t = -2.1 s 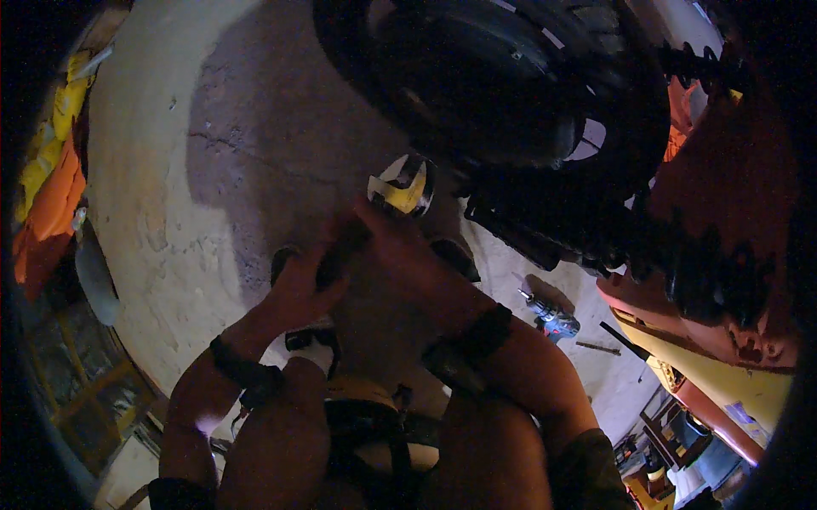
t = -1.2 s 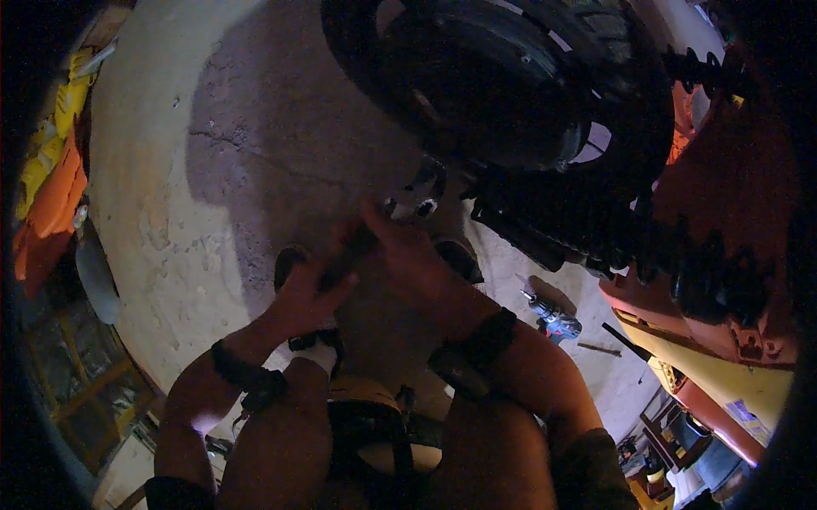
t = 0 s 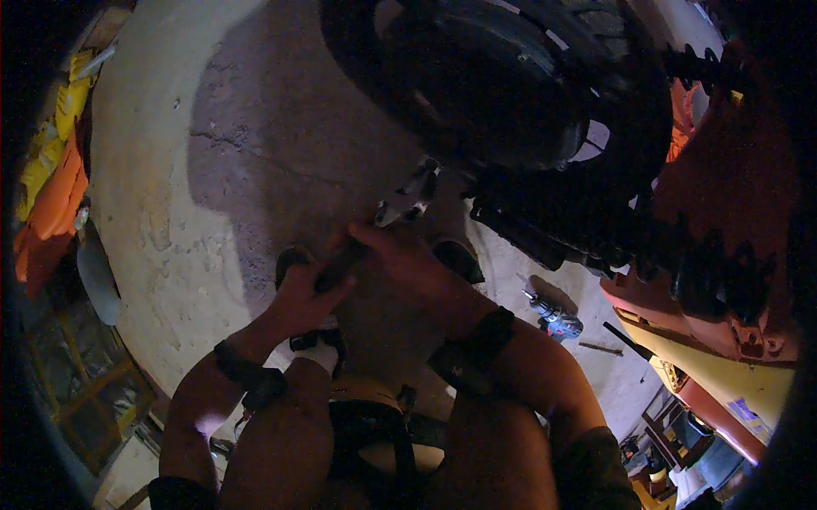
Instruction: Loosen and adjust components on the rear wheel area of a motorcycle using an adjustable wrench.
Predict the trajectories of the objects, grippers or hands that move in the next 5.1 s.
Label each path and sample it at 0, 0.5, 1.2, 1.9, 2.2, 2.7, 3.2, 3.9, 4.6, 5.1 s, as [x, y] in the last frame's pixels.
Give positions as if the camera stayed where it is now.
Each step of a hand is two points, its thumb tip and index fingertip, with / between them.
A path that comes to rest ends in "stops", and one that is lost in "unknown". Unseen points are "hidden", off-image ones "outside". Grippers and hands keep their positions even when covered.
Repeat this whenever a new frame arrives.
left hand: [348, 281]/[339, 275] [355, 286]/[348, 275] [350, 304]/[344, 309] [349, 311]/[348, 310] [345, 318]/[343, 315] [347, 318]/[347, 313] [344, 318]/[347, 313] [350, 317]/[348, 316] [351, 308]/[352, 303] [346, 288]/[343, 264]
right hand: [351, 241]/[340, 242] [356, 223]/[343, 240] [352, 237]/[343, 245] [377, 209]/[342, 218] [374, 217]/[343, 239] [378, 216]/[348, 238] [365, 228]/[346, 224] [378, 218]/[360, 224] [372, 230]/[351, 240] [362, 225]/[350, 232]

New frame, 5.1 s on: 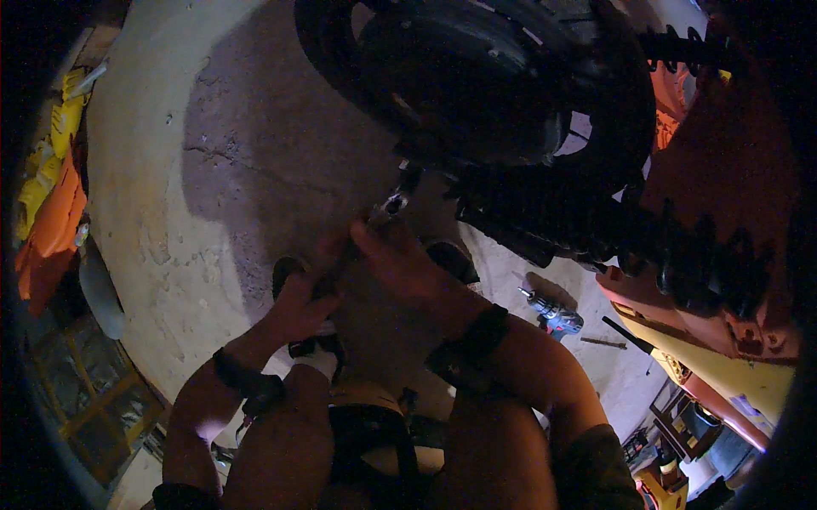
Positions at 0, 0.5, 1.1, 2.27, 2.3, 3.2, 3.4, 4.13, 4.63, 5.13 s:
adjustable wrench with dark grip: [360, 238] [360, 238] [355, 242] [359, 244] [359, 244] [367, 247] [372, 250] [376, 271] [365, 277] [348, 253]
left hand: [339, 294]/[336, 270] [345, 298]/[343, 277] [342, 300]/[339, 285] [344, 306]/[336, 288] [344, 308]/[336, 287] [351, 321]/[343, 318] [362, 326]/[354, 323] [362, 372]/[378, 367] [342, 375]/[362, 321] [287, 340]/[341, 322]
right hand: [348, 230]/[338, 238] [379, 217]/[341, 238] [389, 219]/[352, 220] [392, 221]/[359, 224] [390, 221]/[358, 226] [390, 222]/[365, 230] [387, 229]/[362, 238] [381, 243]/[350, 265] [366, 245]/[334, 257] [359, 228]/[322, 235]

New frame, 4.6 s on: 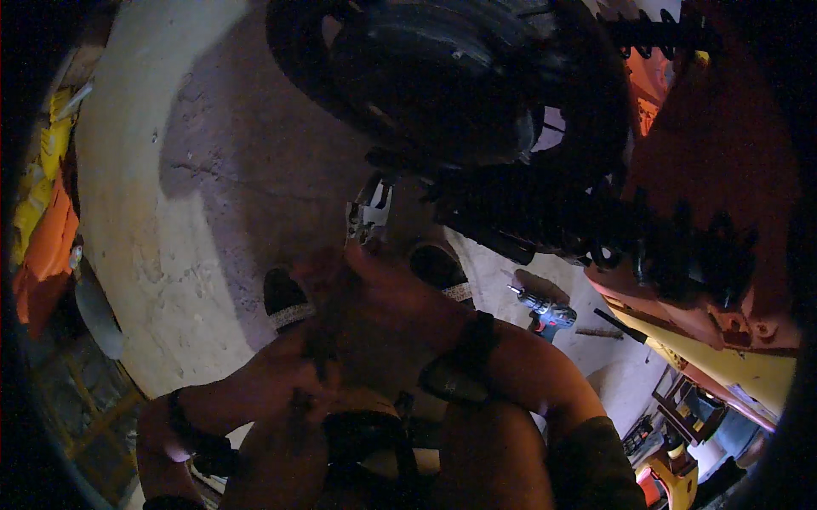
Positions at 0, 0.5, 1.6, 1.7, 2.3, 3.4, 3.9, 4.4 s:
adjustable wrench with dark grip: [345, 287] [324, 264] [331, 253] [315, 256] [352, 253] [382, 282] [376, 294] [378, 279]
left hand: [328, 385]/[346, 330] [271, 354]/[323, 333] [301, 317]/[303, 289] [302, 316]/[305, 289] [324, 320]/[329, 308] [376, 381]/[387, 377] [371, 369]/[381, 363] [366, 349]/[372, 341]
right hand: [342, 255]/[313, 269] [332, 239]/[297, 249] [344, 265]/[327, 255] [341, 263]/[324, 255] [365, 258]/[346, 250] [371, 258]/[353, 264] [358, 270]/[341, 274] [367, 244]/[343, 269]

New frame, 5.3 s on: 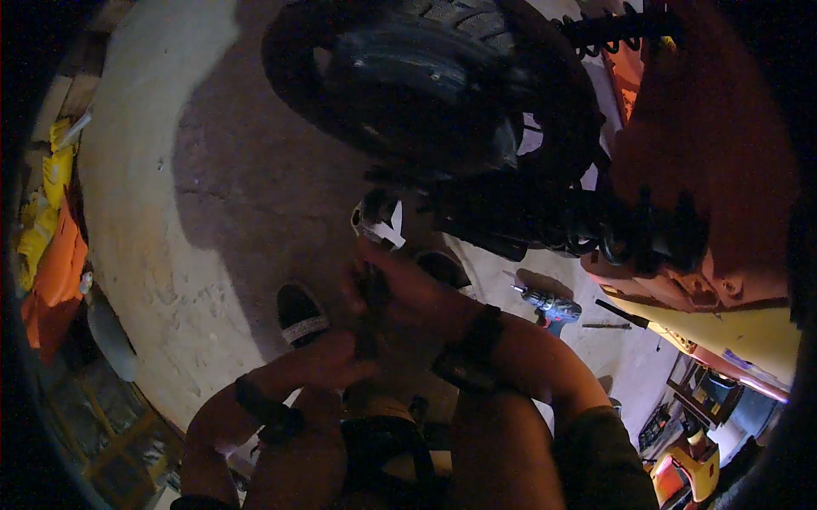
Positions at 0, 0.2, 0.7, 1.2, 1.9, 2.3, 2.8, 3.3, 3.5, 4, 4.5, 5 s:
adjustable wrench with dark grip: [374, 278] [368, 278] [347, 279] [349, 278] [349, 284] [352, 283] [340, 280] [336, 266] [334, 266] [342, 265] [344, 270] [353, 275]
left hand: [374, 368]/[375, 354] [365, 362]/[362, 349] [341, 353]/[330, 336] [344, 348]/[324, 314] [350, 355]/[323, 295] [348, 353]/[326, 318] [338, 351]/[315, 306] [314, 337]/[300, 297] [313, 333]/[299, 301] [318, 344]/[305, 306] [323, 351]/[321, 318] [340, 357]/[353, 344]
right hand: [356, 250]/[352, 276] [350, 252]/[344, 276] [327, 289]/[314, 283] [332, 285]/[313, 262] [339, 283]/[309, 266] [344, 284]/[317, 265] [327, 276]/[312, 266] [313, 260]/[304, 253] [316, 254]/[307, 247] [325, 243]/[320, 238] [333, 251]/[324, 247] [349, 256]/[336, 256]

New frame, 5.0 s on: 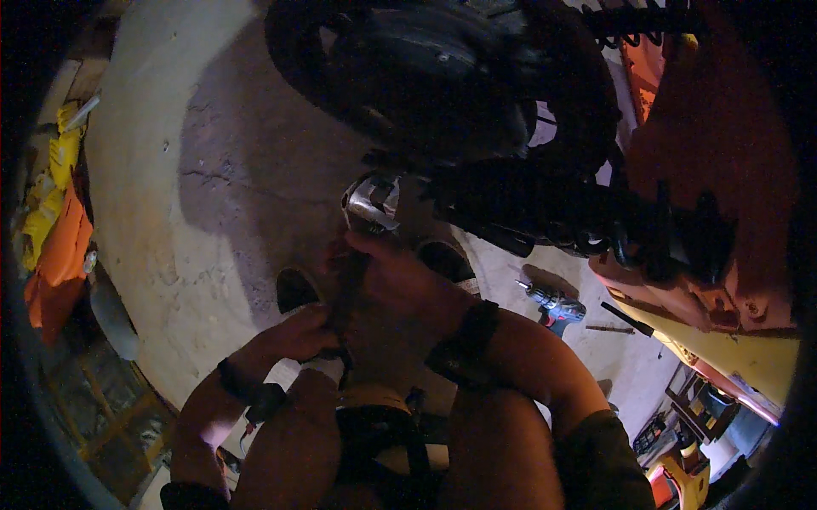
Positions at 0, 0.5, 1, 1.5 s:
adjustable wrench with dark grip: [356, 261] [384, 278] [367, 289] [368, 282]
left hand: [339, 344]/[354, 331] [363, 375]/[370, 378] [344, 417]/[356, 424] [361, 406]/[343, 361]
right hand: [352, 243]/[339, 242] [363, 252]/[336, 257] [376, 242]/[327, 268] [378, 240]/[354, 283]

